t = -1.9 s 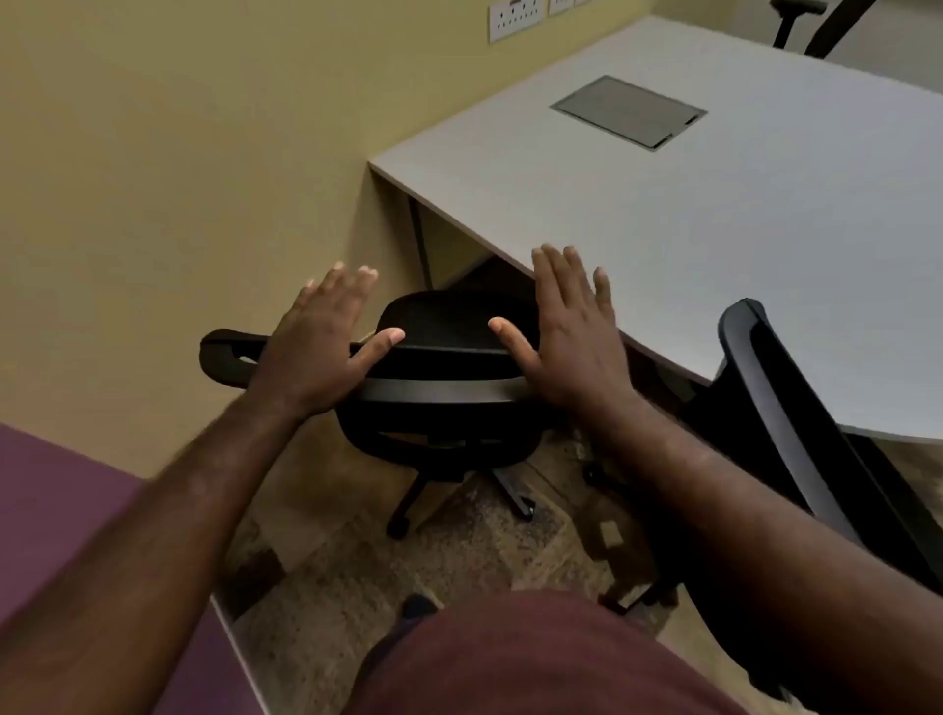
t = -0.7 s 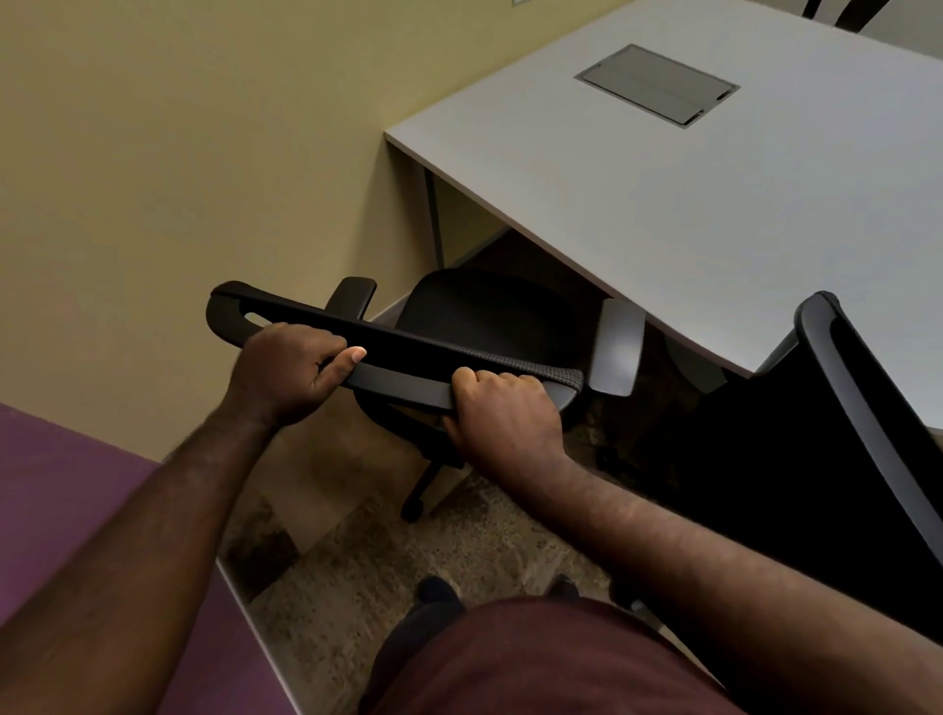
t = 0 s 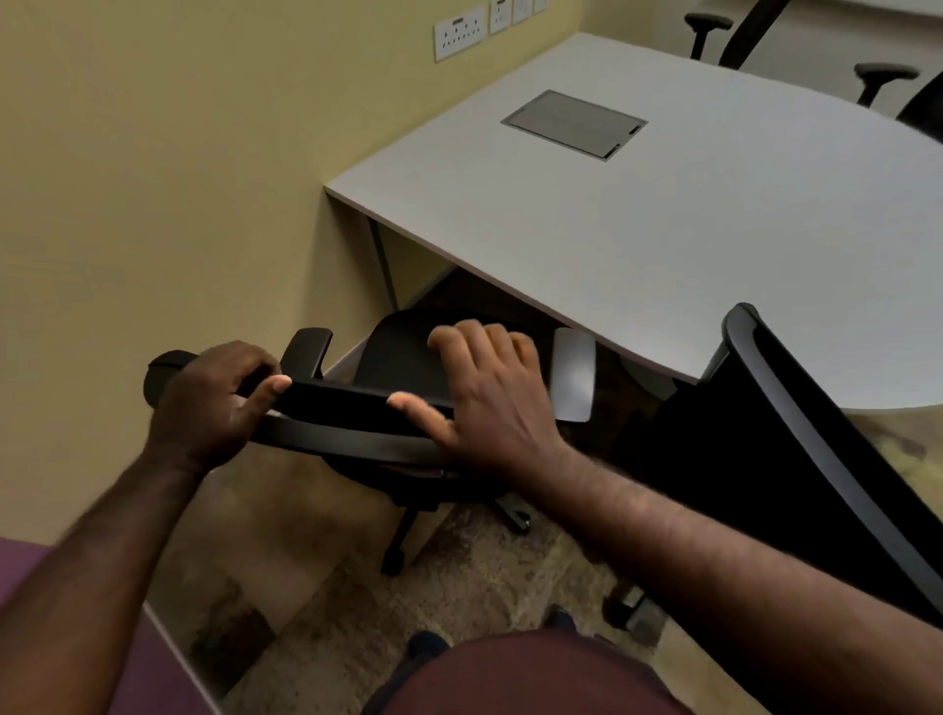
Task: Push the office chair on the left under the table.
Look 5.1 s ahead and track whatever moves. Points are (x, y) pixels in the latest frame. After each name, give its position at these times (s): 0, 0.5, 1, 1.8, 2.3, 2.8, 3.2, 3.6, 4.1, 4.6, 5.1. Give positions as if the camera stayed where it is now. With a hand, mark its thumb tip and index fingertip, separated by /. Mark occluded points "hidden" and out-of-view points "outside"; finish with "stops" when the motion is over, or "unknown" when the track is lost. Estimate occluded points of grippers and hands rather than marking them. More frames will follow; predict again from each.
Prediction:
left hand: (286, 368)/(277, 379) (485, 291)/(479, 278) (552, 338)/(533, 328) (586, 394)/(551, 374) (575, 409)/(545, 386) (567, 431)/(538, 405) (561, 431)/(536, 402) (537, 386)/(526, 343) (518, 337)/(508, 279) (403, 356)/(408, 294) (280, 432)/(267, 412)
right hand: (399, 388)/(439, 341) (543, 294)/(588, 258) (576, 322)/(604, 319) (559, 349)/(568, 363) (555, 361)/(566, 375) (549, 384)/(564, 396) (548, 386)/(579, 388) (546, 354)/(581, 327) (543, 306)/(576, 277) (478, 332)/(509, 284) (367, 460)/(400, 448)

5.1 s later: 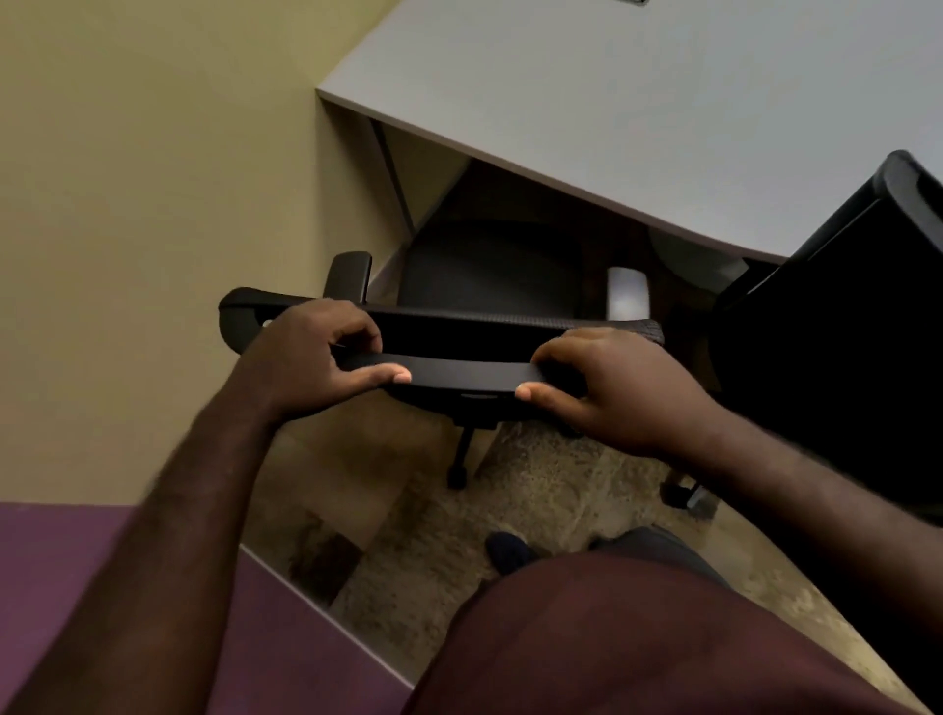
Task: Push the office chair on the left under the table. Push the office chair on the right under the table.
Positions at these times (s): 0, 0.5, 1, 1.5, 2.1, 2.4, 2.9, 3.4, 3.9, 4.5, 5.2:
black office chair: (474, 354) (477, 344) (476, 313) (479, 292) (484, 254) (478, 244) (471, 226) (463, 204) (459, 189) stops
left hand: (409, 374)/(380, 355) (361, 369)/(347, 365) (357, 314)/(349, 305) (349, 231)/(344, 219) (362, 157)/(357, 144) (364, 132)/(358, 119) (352, 97)/(343, 84) (335, 72)/(328, 56) (332, 57)/(325, 42) (380, 55)/(375, 5) (591, 77)/outside
right hand: (521, 391)/(539, 373) (557, 377)/(583, 376) (546, 310)/(569, 314) (523, 246)/(540, 245) (516, 177)/(531, 166) (510, 147)/(521, 131) (483, 117)/(496, 110) (453, 91)/(461, 83) (444, 80)/(450, 67) (464, 84)/(498, 19) (756, 152)/(886, 66)

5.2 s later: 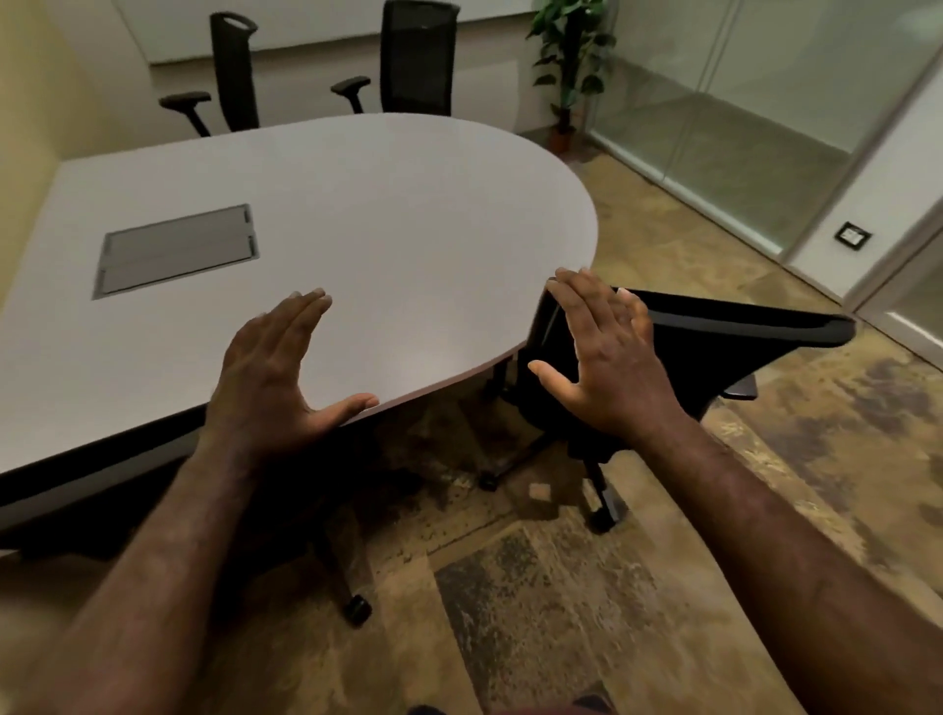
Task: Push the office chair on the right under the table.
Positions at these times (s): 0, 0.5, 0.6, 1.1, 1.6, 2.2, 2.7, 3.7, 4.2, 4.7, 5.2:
black office chair: (648, 376) (648, 376) (648, 376) (648, 376) (648, 376) (645, 374) (629, 379) (603, 388) (603, 388) (603, 384) (597, 392)
left hand: (372, 395)/(326, 296) (616, 359)/(578, 278) (648, 351)/(612, 270) (727, 287)/(696, 224) (755, 278)/(724, 228) (751, 303)/(695, 300) (776, 304)/(717, 302) (814, 244)/(763, 233) (764, 302)/(740, 279) (741, 341)/(699, 321) (730, 362)/(707, 314)
right hand: (535, 360)/(557, 282) (738, 350)/(776, 284) (763, 347)/(804, 282) (805, 285)/(837, 241) (793, 274)/(801, 241) (799, 320)/(759, 301) (830, 314)/(786, 294) (842, 243)/(830, 230) (777, 290)/(771, 283) (725, 324)/(726, 327) (715, 324)/(709, 326)

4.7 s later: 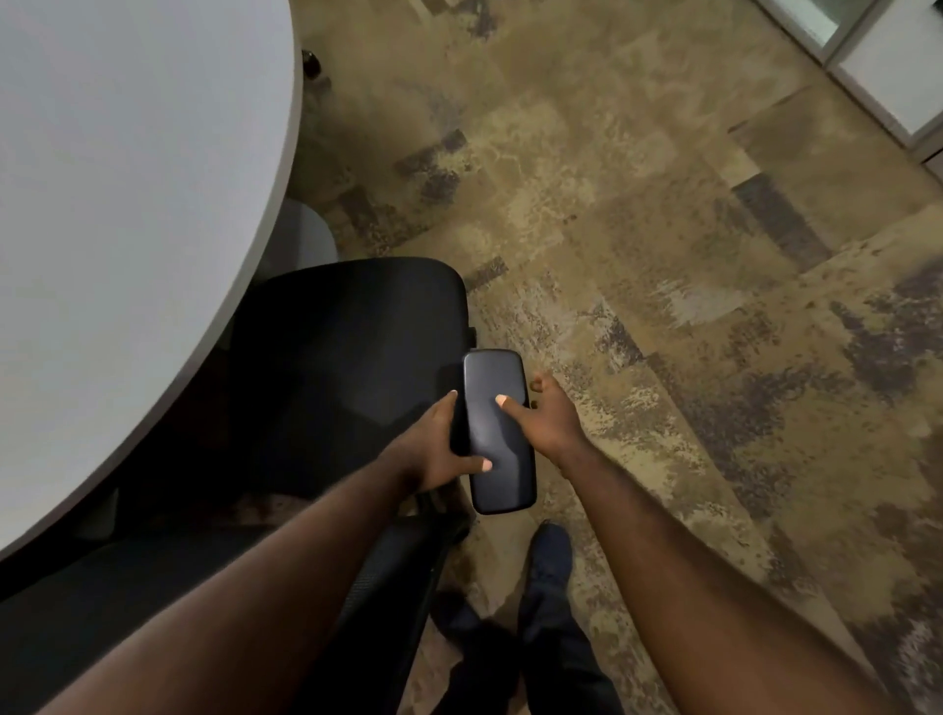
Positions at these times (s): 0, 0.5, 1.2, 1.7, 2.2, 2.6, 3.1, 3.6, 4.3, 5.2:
black office chair: (317, 479) (319, 482) (318, 486) (316, 494) (316, 494) (316, 494) (321, 482) (333, 465) (345, 445) (315, 397)
left hand: (492, 465)/(454, 385) (485, 486)/(468, 373) (487, 474)/(469, 362) (478, 440)/(417, 335) (337, 477)/(245, 308) outside outside outside outside outside
right hand: (498, 395)/(528, 376) (479, 397)/(498, 373) (480, 383)/(502, 365) (492, 401)/(525, 324) (435, 404)/(481, 255) outside/(222, 537) outside outside outside (261, 407)/(252, 381)

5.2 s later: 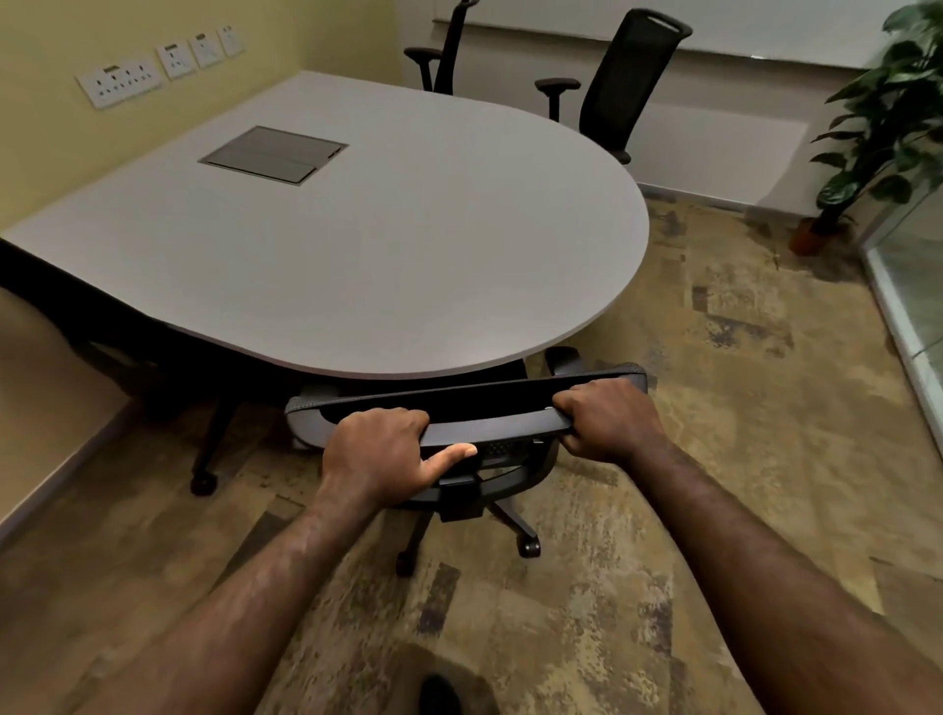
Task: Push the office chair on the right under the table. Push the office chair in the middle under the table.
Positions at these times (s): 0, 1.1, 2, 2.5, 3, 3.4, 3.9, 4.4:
black office chair: (464, 439) (444, 406) (439, 394) (441, 394) (441, 391) (443, 409) stops
left hand: (472, 441)/(406, 450) (459, 348)/(402, 360) (442, 328)/(387, 338) (434, 327)/(381, 338) (427, 330)/(391, 325) (453, 251)/(431, 231) (629, 167)/(600, 130) (727, 158)/(707, 96)
right hand: (559, 431)/(568, 421) (532, 346)/(541, 337) (515, 329)/(523, 321) (514, 332)/(520, 323) (499, 346)/(507, 303) (564, 268)/(578, 219) (730, 192)/(760, 140) (822, 185)/(872, 135)

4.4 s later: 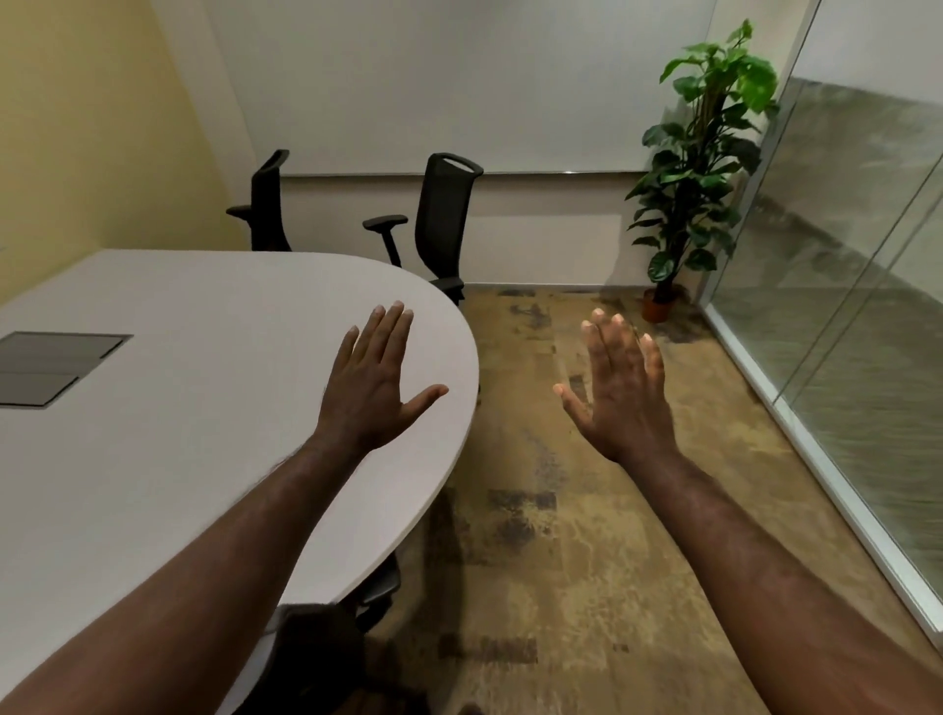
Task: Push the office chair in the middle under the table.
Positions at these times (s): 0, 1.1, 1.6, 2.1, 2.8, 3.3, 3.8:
left hand: (443, 381)/(403, 312) (530, 275)/(499, 254) (522, 253)/(494, 239) (512, 227)/(488, 215) (526, 198)/(503, 190) (512, 184)/(491, 179) (501, 177)/(481, 173)
right hand: (564, 388)/(594, 326) (591, 268)/(604, 241) (568, 252)/(573, 230) (553, 225)/(553, 208) (543, 196)/(540, 182) (526, 183)/(522, 171) (510, 173)/(502, 163)

